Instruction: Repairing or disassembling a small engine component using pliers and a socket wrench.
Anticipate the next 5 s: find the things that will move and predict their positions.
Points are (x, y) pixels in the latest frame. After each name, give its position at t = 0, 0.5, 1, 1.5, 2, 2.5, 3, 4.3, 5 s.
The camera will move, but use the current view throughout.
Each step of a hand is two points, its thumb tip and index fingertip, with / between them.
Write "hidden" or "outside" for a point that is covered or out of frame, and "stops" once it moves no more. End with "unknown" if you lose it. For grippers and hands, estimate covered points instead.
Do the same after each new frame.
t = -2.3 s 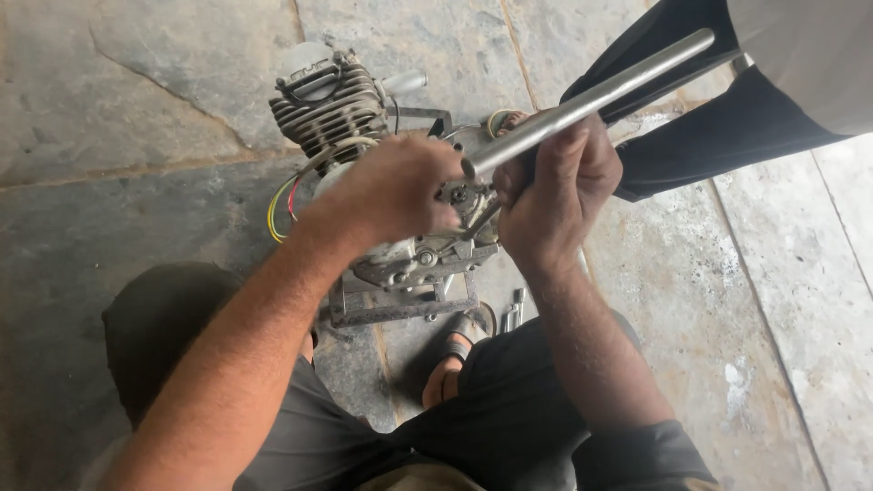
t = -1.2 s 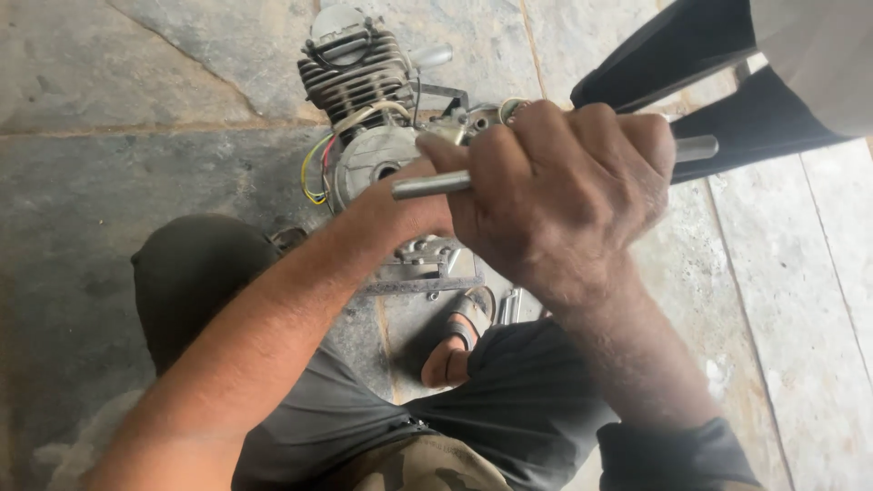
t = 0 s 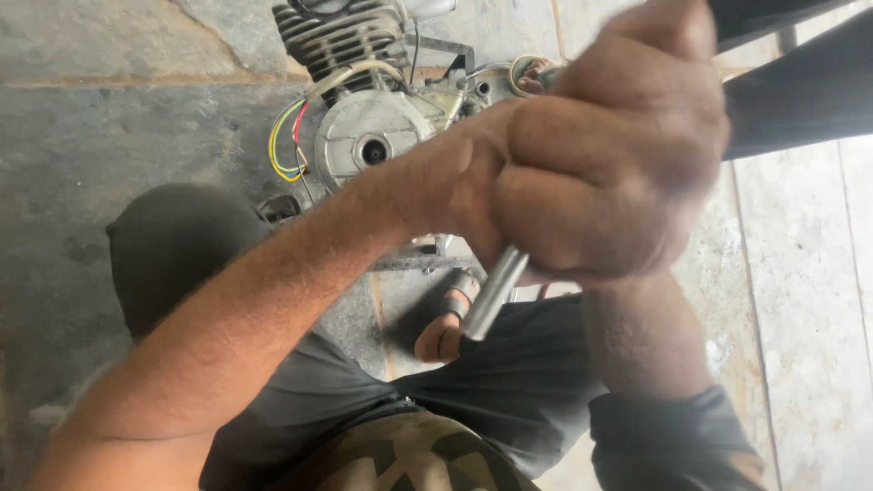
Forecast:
steel T-handle socket wrench: (546, 191) (564, 172) (608, 166) (646, 150) (612, 147) (655, 149) (647, 181) (620, 194) (601, 1)
left hand: (580, 259)/(597, 198) (571, 196)/(572, 177) (572, 208)/(592, 172) (576, 181)/(594, 176) (577, 193)/(581, 172) (590, 207)/(577, 182) (599, 207)/(571, 187) (570, 206)/(547, 182) (479, 93)/(494, 60)
right hand: (461, 155)/(520, 170) (812, 131)/(569, 188) (574, 125)/(557, 98) (849, 36)/outside (638, 157)/(630, 72) (812, 47)/(653, 126) (604, 212)/(671, 177) (570, 191)/(590, 169) outside

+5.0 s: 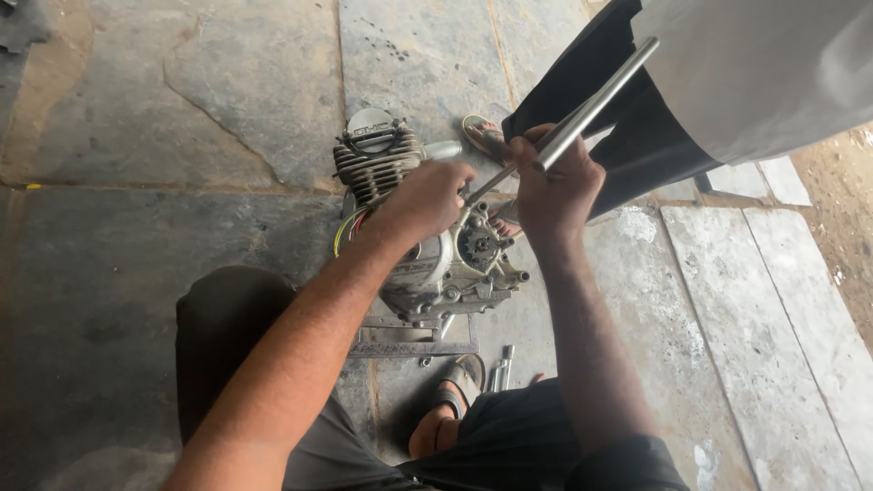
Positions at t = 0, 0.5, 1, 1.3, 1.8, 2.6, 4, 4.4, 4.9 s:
steel T-handle socket wrench: (539, 150) (535, 137) (518, 152) (515, 155) (521, 139) (516, 135) (517, 134) (525, 132) (420, 155)
left hand: (461, 203)/(471, 182) (506, 189)/(496, 188) (505, 194)/(489, 194) (509, 184)/(499, 187) (509, 182)/(502, 178) (507, 169)/(507, 159) (512, 169)/(512, 149) (510, 169)/(508, 152) (463, 177)/(463, 137)
right hand: (516, 141)/(525, 136) (509, 139)/(520, 137) (476, 216)/(488, 142) (522, 181)/(507, 164) (481, 191)/(529, 135) (480, 95)/(531, 95) (489, 77)/(542, 91) (487, 87)/(539, 103) (436, 104)/(474, 57)

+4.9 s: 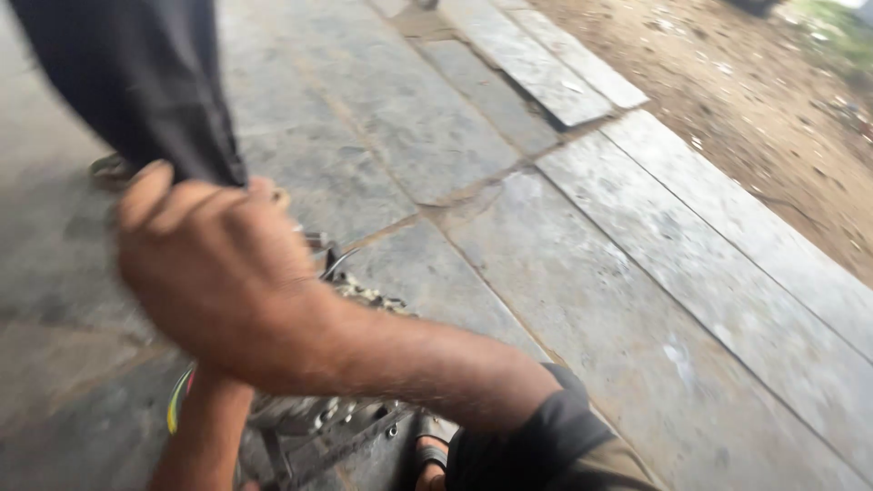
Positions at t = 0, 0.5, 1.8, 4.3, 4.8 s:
steel T-handle socket wrench: (211, 266) (232, 247) (315, 199) hidden hidden
small motorcycle engine: (286, 348) (286, 348) (286, 348) (275, 319) (261, 320)
metal frame engine stand: (327, 434) (327, 434) (327, 434) (326, 403) (324, 404)
left hand: (289, 252)/(268, 216) (306, 255)/(295, 221) (262, 129)/(307, 121) (368, 420)/(364, 382) (349, 405)/(349, 396)
right hand: (172, 226)/(180, 168) (200, 178)/(214, 138) (306, 138)/(318, 158) unknown

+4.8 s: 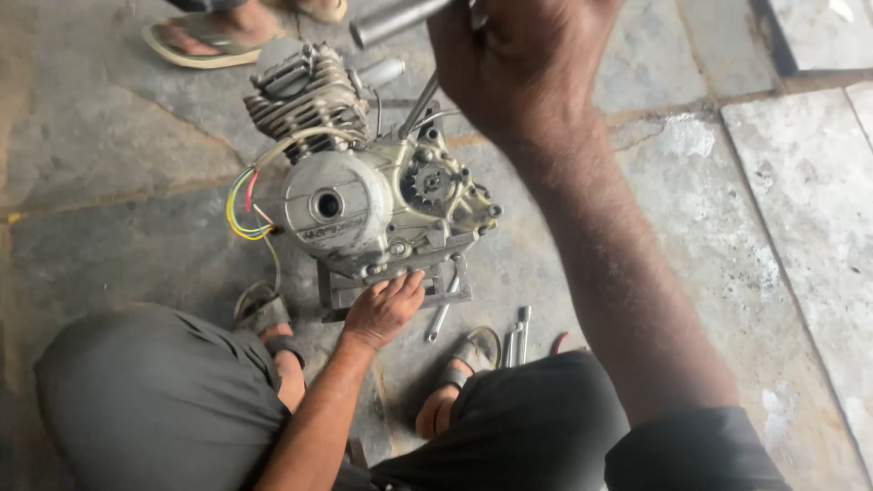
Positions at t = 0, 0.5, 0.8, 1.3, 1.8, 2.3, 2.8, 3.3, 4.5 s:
steel T-handle socket wrench: hidden hidden (454, 60) (451, 49) (445, 42) (444, 66) (407, 54) (419, 58) (434, 86)
small motorcycle engine: (362, 180) (379, 183) (370, 201) stops
left hand: (412, 295)/(416, 287) (468, 330)/(452, 316) (424, 109)/(399, 64) (457, 52)/(446, 65) (463, 91)/(456, 64) (459, 104)/(440, 98) (438, 87)/(428, 85) (447, 100)/(436, 96) (421, 109)/(423, 104)

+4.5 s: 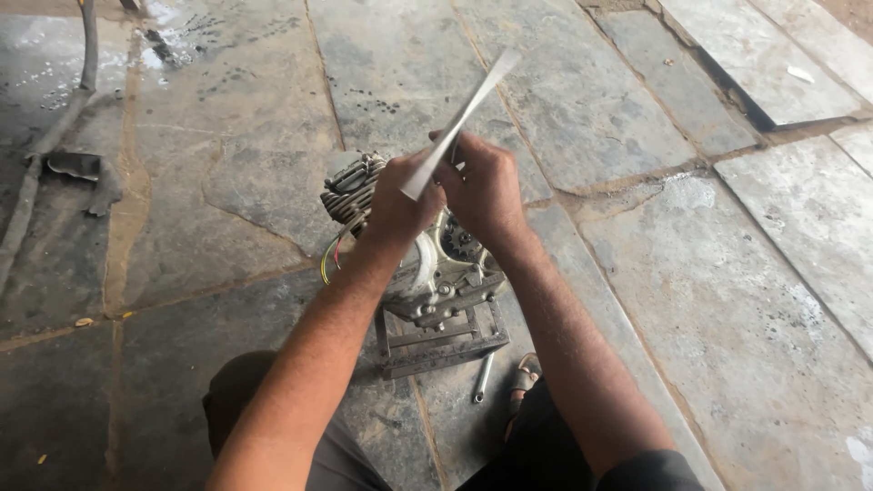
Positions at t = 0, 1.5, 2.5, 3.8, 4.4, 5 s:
steel T-handle socket wrench: (452, 153) (518, 139) (512, 173) (497, 185) (495, 178) (523, 159)
left hand: (445, 171)/(445, 169) (437, 206)/(432, 200) (473, 258)/(463, 260) (471, 269)/(457, 261) (473, 257)/(459, 253) (477, 253)/(457, 259)
right hand: (435, 159)/(434, 132) (486, 152)/(498, 135) (484, 197)/(499, 195) (478, 193)/(494, 193) (476, 187)/(485, 184) (489, 179)/(504, 171)

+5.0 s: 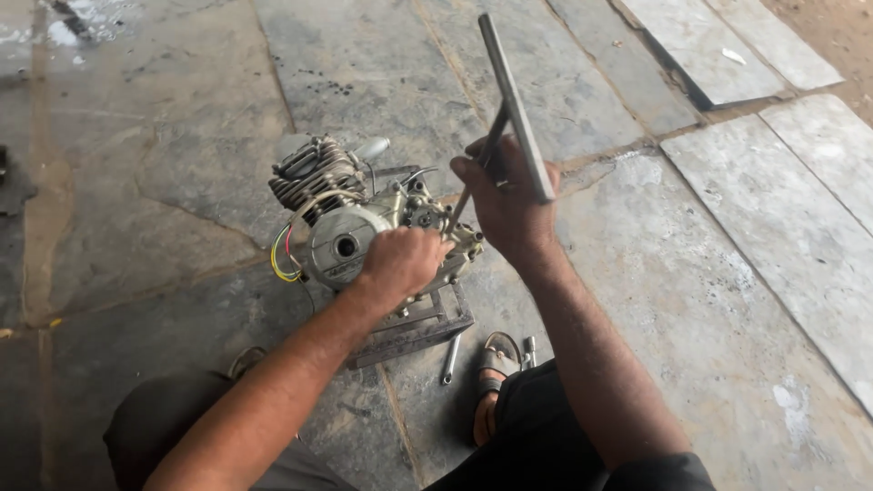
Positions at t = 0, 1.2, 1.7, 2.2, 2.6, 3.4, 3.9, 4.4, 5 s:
steel T-handle socket wrench: (491, 143) (383, 123) (383, 123) (367, 134) (398, 118) (340, 145) (258, 135) (252, 115) (246, 158)
left hand: (444, 240)/(424, 247) (383, 186)/(374, 178) (385, 173)/(382, 175) (366, 176)/(376, 177) (393, 171)/(390, 167) (357, 172)/(358, 129) (147, 74)/(221, 50) (235, 81)/(281, 61) (162, 120)/(216, 70)
right hand: (457, 164)/(473, 155) (361, 142)/(368, 137) (358, 145)/(362, 138) (340, 146)/(357, 138) (378, 82)/(380, 69) (278, 96)/(329, 103) (219, 115)/(223, 106) (201, 137)/(217, 116) (195, 127)/(181, 53)

